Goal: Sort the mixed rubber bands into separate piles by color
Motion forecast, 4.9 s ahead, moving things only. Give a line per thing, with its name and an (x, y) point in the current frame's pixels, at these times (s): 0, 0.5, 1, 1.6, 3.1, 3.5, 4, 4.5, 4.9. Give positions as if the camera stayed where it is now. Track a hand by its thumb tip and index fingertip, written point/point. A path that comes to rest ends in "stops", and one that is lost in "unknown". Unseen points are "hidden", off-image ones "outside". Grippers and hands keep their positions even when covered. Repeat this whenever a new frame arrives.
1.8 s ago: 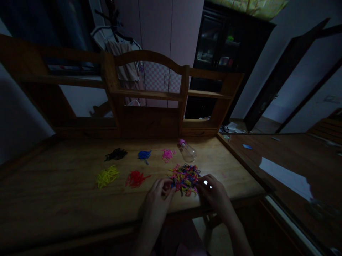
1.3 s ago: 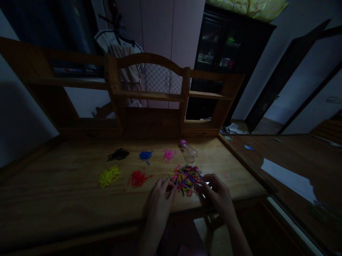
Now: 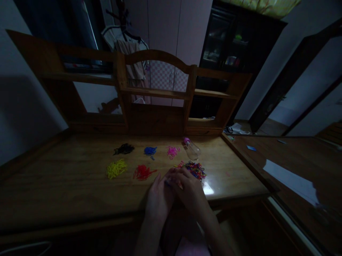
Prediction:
left hand: (175, 188)/(181, 176) (160, 177)/(168, 168) (160, 176)/(170, 169) (166, 181)/(170, 171) (157, 178)/(165, 168) (169, 189)/(173, 173) (166, 182)/(170, 166) (167, 178)/(167, 164) (169, 178)/(171, 165)
right hand: (174, 182)/(170, 176) (200, 171)/(197, 168) (198, 175)/(197, 176) (179, 176)/(177, 174) (181, 176)/(179, 175) (174, 179)/(171, 177) (170, 179)/(171, 179) stops

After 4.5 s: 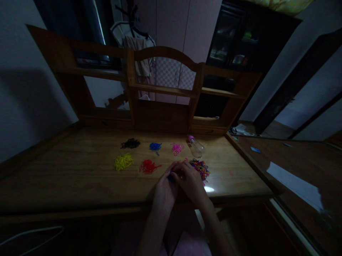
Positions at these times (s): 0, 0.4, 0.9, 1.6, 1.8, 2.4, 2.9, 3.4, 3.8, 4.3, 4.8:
small bunch of blue rubber bands: (171, 177) (171, 178) (172, 177) (162, 170) (146, 149) hidden hidden hidden hidden hidden hidden
black rubber band: hidden hidden hidden hidden hidden hidden hidden hidden hidden (172, 157) (135, 141)
left hand: (172, 173)/(172, 159) (174, 173)/(175, 160) (172, 173)/(172, 159) (157, 167)/(158, 162) (142, 143)/(146, 139) (162, 146)/(161, 151) (186, 163)/(187, 166) (159, 166)/(160, 167) (149, 167)/(152, 163) (150, 178)/(153, 180) (149, 177)/(150, 182)
right hand: (174, 174)/(175, 172) (174, 172)/(174, 172) (176, 168)/(175, 169) (198, 165)/(197, 166) (205, 167)/(204, 168) (210, 171)/(207, 174) (201, 172)/(199, 175) (189, 172)/(187, 176) (189, 170)/(187, 172) (175, 158)/(174, 159) (139, 141)/(137, 136)

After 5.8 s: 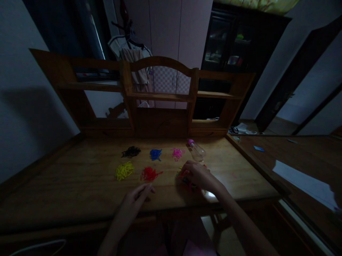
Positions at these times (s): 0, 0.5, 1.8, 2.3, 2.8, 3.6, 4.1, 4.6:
left hand: (151, 186)/(153, 193) (151, 187)/(154, 192) (176, 177)/(178, 178) (184, 173)/(189, 171) (190, 174)/(191, 173) (186, 164)/(186, 165) (186, 164)/(185, 166) unknown
right hand: (189, 174)/(182, 175) (184, 176)/(183, 173) (220, 170)/(217, 169) stops

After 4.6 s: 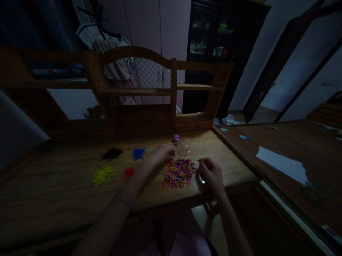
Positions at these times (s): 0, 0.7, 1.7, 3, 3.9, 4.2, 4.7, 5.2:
right hand: (202, 163)/(199, 162) (202, 163)/(199, 162) (202, 163)/(199, 162) (194, 173)/(194, 173) (193, 179)/(194, 179) (194, 175)/(194, 176) (199, 174)/(198, 175) (183, 178)/(181, 178)

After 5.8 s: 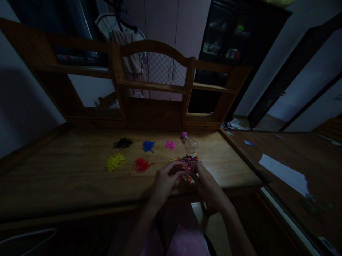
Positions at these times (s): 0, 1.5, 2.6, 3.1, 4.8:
pink rubber band: (188, 171) (183, 142) hidden hidden hidden
left hand: (185, 172)/(185, 165) (139, 163)/(138, 161) (181, 168)/(183, 169) (183, 175)/(186, 176) (181, 158)/(183, 158)
right hand: (193, 172)/(190, 174) (189, 146)/(186, 145) (217, 161)/(215, 162) (216, 161)/(214, 163) (215, 162)/(212, 164)

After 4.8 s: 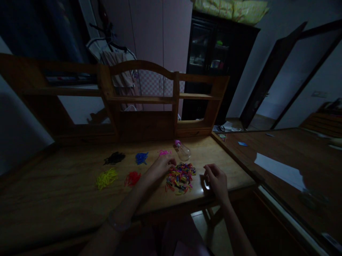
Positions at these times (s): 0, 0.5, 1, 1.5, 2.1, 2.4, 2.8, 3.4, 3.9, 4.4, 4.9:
pink rubber band: hidden hidden (174, 161) (169, 154) hidden hidden hidden hidden hidden hidden hidden
left hand: (174, 166)/(176, 167) (179, 170)/(179, 171) (178, 158)/(176, 160) (170, 154)/(169, 153) (173, 164)/(177, 163) (171, 168)/(174, 167) (172, 167)/(176, 164) (137, 171)/(142, 168) (166, 187)/(171, 189) (163, 182)/(167, 183) (142, 175)/(143, 177)
right hand: (207, 167)/(205, 169) (207, 167)/(205, 170) (207, 167)/(205, 170) (207, 166)/(206, 169) (208, 166)/(206, 169) (208, 166)/(206, 169) (208, 166)/(206, 169) (208, 166)/(206, 169) (207, 166)/(206, 169) (207, 166)/(206, 169) (200, 173)/(198, 175)

